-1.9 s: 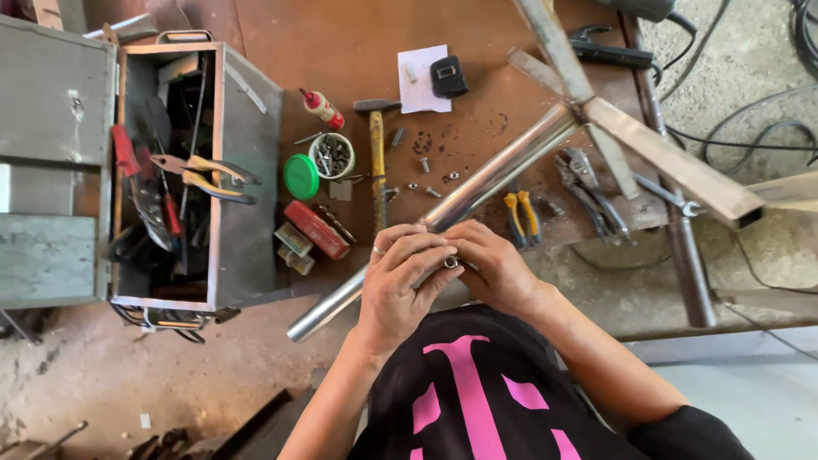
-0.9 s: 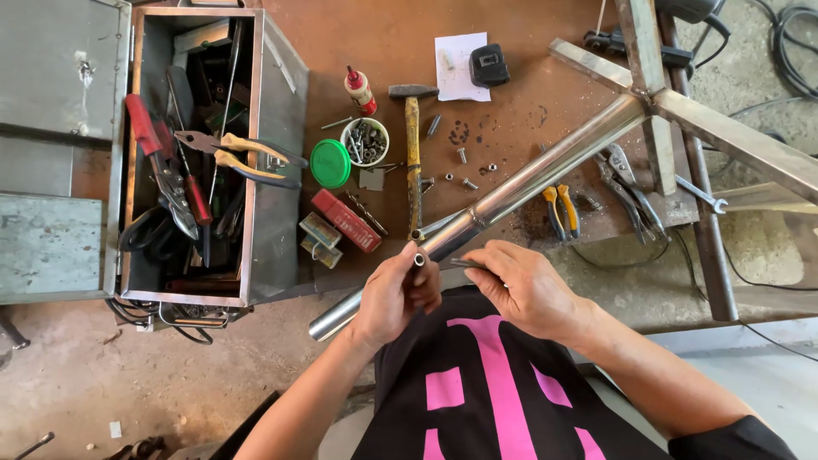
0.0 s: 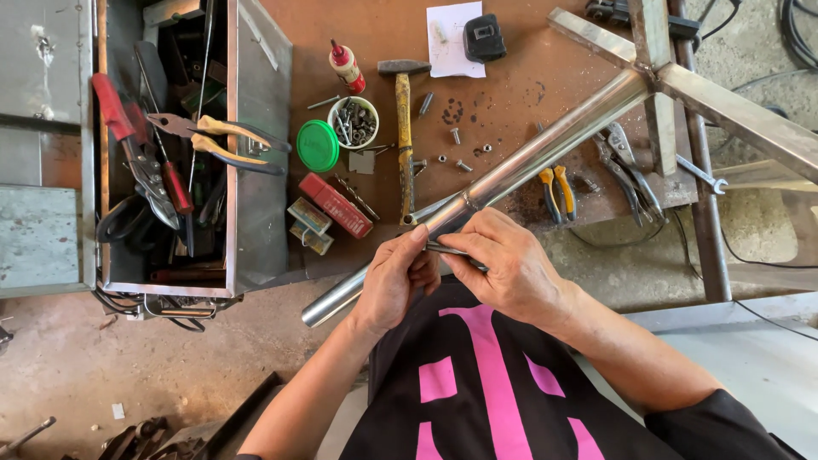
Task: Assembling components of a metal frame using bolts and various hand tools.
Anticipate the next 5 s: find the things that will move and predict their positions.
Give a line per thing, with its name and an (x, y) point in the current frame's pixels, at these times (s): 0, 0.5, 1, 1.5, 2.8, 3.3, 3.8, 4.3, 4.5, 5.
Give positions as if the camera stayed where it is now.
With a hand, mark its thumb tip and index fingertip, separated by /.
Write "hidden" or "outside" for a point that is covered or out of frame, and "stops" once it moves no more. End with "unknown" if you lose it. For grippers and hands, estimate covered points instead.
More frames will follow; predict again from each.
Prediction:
dark steel thread tap: (450, 252) (454, 251) (450, 250) (458, 253) (449, 266) (468, 261) (460, 260) (441, 227) (461, 223) (488, 218)
translucent plastic tap case: (309, 215) (309, 215) (309, 215) (309, 215) (309, 215) (309, 215) (317, 214) (414, 238) (440, 234) (466, 222)
left hand: (418, 228)/(413, 267) (419, 230)/(413, 265) (422, 233)/(416, 267) (422, 233)/(423, 266) (425, 246)/(423, 262) (358, 242)/(365, 239) (317, 214)/(316, 220) (395, 234)/(401, 233) (422, 232)/(428, 238) (462, 231)/(455, 220)
right hand: (449, 259)/(441, 237) (449, 260)/(456, 237) (447, 256)/(463, 251) (448, 270)/(461, 242) (450, 265)/(456, 259) (456, 265)/(463, 257) (453, 270)/(459, 260) (433, 243)/(418, 240) (455, 239)/(437, 226) (479, 235)/(463, 199)

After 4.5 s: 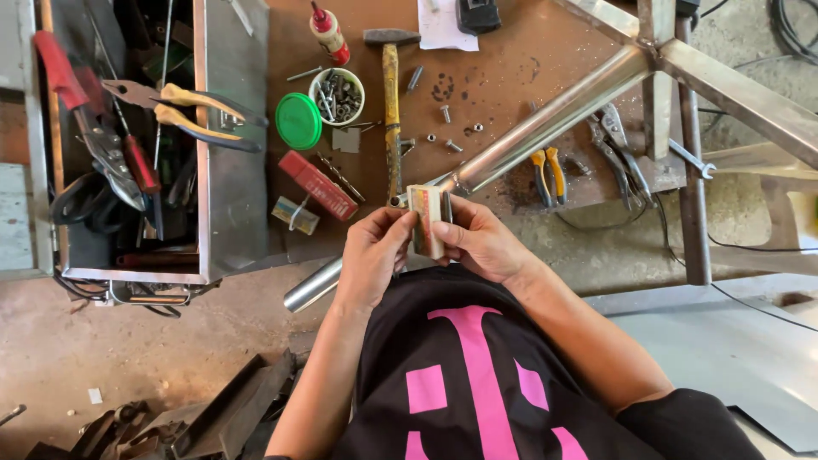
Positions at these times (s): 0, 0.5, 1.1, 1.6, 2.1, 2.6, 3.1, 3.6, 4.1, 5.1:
dark steel thread tap: (447, 208) (475, 203) hidden hidden hidden (510, 191) (513, 195) (510, 199) (513, 201) (514, 208)
translucent plastic tap case: (426, 220) (454, 207) (433, 219) (426, 218) (436, 212) (439, 212) (442, 213) (441, 216) (440, 204) (441, 190)
left hand: (406, 217)/(413, 224) (449, 217)/(440, 205) (407, 237)/(409, 204) (422, 219)/(432, 217) (441, 213)/(449, 212) (447, 213)/(453, 208) (448, 214)/(454, 210) (448, 215)/(454, 208) (446, 209)/(450, 215) (445, 196)/(447, 209)
right hand: (441, 226)/(422, 211) (466, 221)/(450, 183) (488, 230)/(478, 190) (471, 232)/(470, 195) (491, 218)/(478, 187) (498, 205)/(486, 184) (498, 208)/(489, 184) (494, 212)/(485, 188) (498, 212)/(493, 194) (496, 211)/(496, 207)

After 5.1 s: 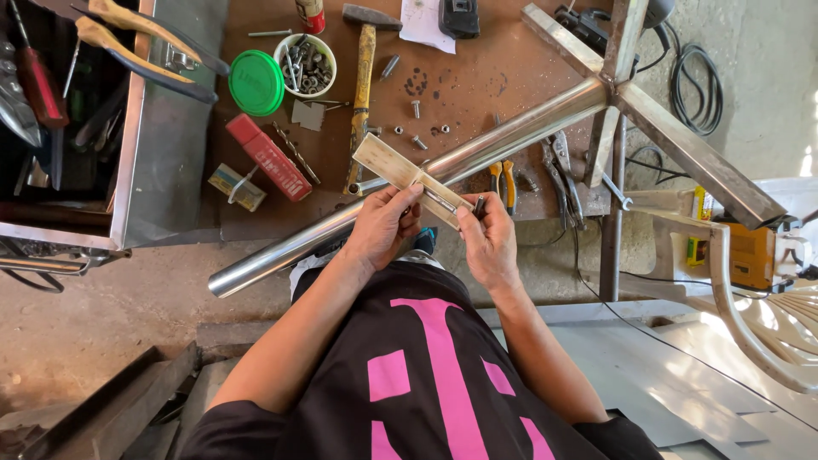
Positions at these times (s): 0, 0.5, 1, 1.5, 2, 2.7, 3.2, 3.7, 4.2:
dark steel thread tap: (479, 208) (477, 214) (475, 222) (480, 205) (451, 206) (443, 199) hidden hidden hidden
translucent plastic tap case: (415, 179) (417, 179) (420, 183) (418, 179) (421, 174) (420, 176) (386, 180) (304, 144) (292, 131)
left hand: (414, 187)/(414, 200) (416, 187)/(423, 193) (415, 189)/(420, 195) (405, 184)/(418, 196) (406, 185)/(422, 197) (399, 184)/(413, 193) (398, 189)/(400, 196) (269, 170)/(268, 182) (257, 186)/(228, 203)
right hand: (462, 209)/(462, 206) (459, 215)/(462, 205) (452, 221)/(461, 205) (465, 211)/(461, 205) (447, 211)/(453, 194) (453, 215)/(455, 184) (422, 216)/(423, 194) (337, 180)/(339, 175) (312, 159)/(317, 153)

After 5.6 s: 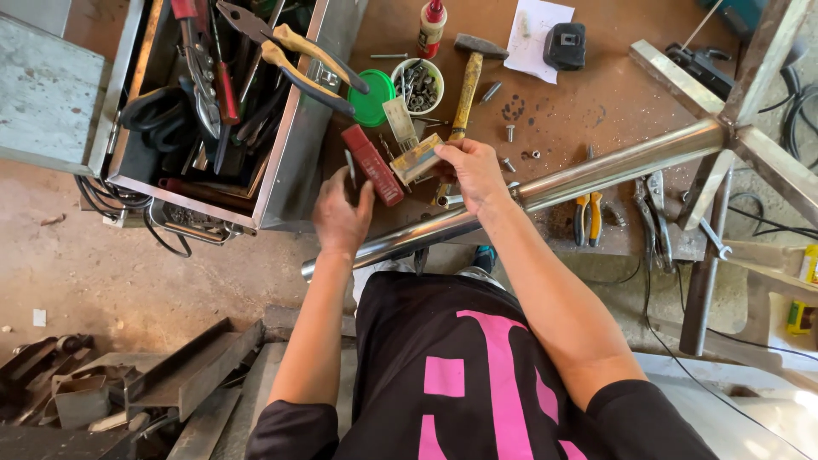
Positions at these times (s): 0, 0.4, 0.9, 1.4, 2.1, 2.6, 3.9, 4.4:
plastic tap case with yellow-blue label: (419, 158) (430, 171) (443, 178) (424, 173) (403, 186) (414, 184) (424, 184) (420, 189)
white zip tie loop: (350, 167) (332, 167) stops
left hand: (375, 187)/(351, 168) (432, 194)/(411, 180) (436, 189)/(421, 184) (415, 166)/(412, 174) (392, 179)/(404, 195) (401, 177)/(415, 195) (435, 211)/(435, 207) (430, 212)/(432, 209)
right hand: (439, 148)/(437, 150) (441, 177)/(430, 152) (458, 176)/(443, 150) (455, 163)/(432, 184) (447, 191)/(435, 187) (456, 200)/(445, 191) (452, 219)/(430, 184) (446, 222)/(434, 192)

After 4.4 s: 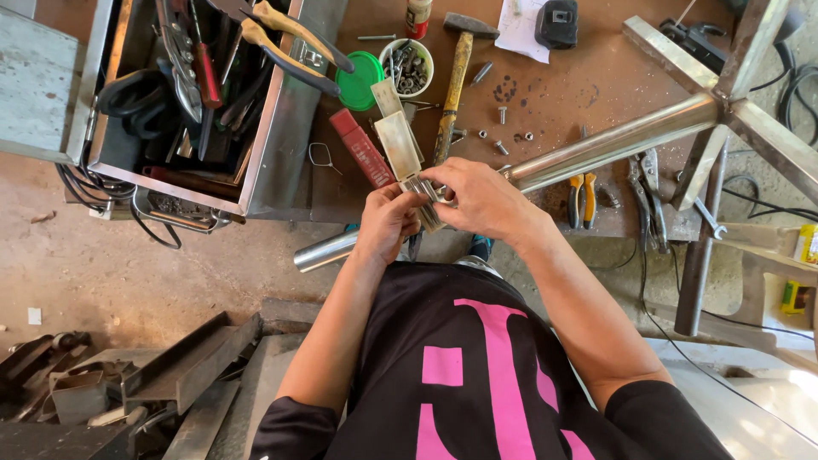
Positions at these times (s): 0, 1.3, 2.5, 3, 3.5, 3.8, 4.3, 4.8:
small steel nut: hidden hidden hidden (432, 194) (503, 191) (514, 192) (521, 196) (505, 206)
plastic tap case with yellow-blue label: (409, 172) (462, 145) (341, 187) stops
shiny steel thread tap: (432, 190) hidden (460, 163) (500, 188) (538, 208) (546, 211) (537, 221) (538, 229)
left hand: (419, 197)/(422, 193) (419, 161)/(416, 151) (345, 186)/(333, 186) (417, 179)/(442, 169) (496, 188)/(515, 167) (506, 190)/(522, 163) (515, 201)/(526, 187) (504, 209)/(508, 206)
right hand: (436, 205)/(423, 175) (448, 131)/(413, 135) (473, 173)/(467, 160) (510, 198)/(509, 182) (539, 219)/(545, 206) (545, 222)/(554, 209) (536, 232)/(543, 224) (534, 235)/(545, 228)

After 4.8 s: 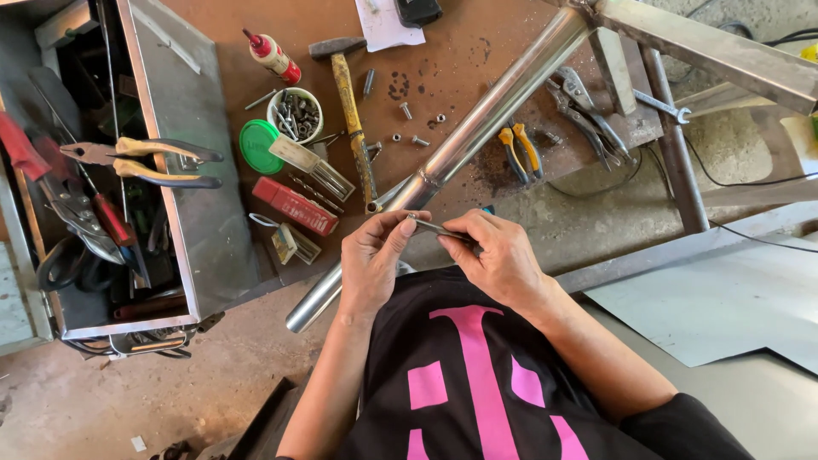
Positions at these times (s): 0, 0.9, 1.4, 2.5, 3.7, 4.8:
small steel nut: (412, 218) (410, 217) (409, 224) (420, 228) (437, 239) (409, 217)
shiny steel thread tap: (442, 231) (446, 236) (431, 234) (434, 234) (462, 246) (441, 235)
left hand: (409, 223)/(417, 216) (404, 224)/(419, 215) (405, 230)/(419, 219) (419, 237)/(430, 222) (450, 250)/(443, 226) (394, 221)/(424, 213)

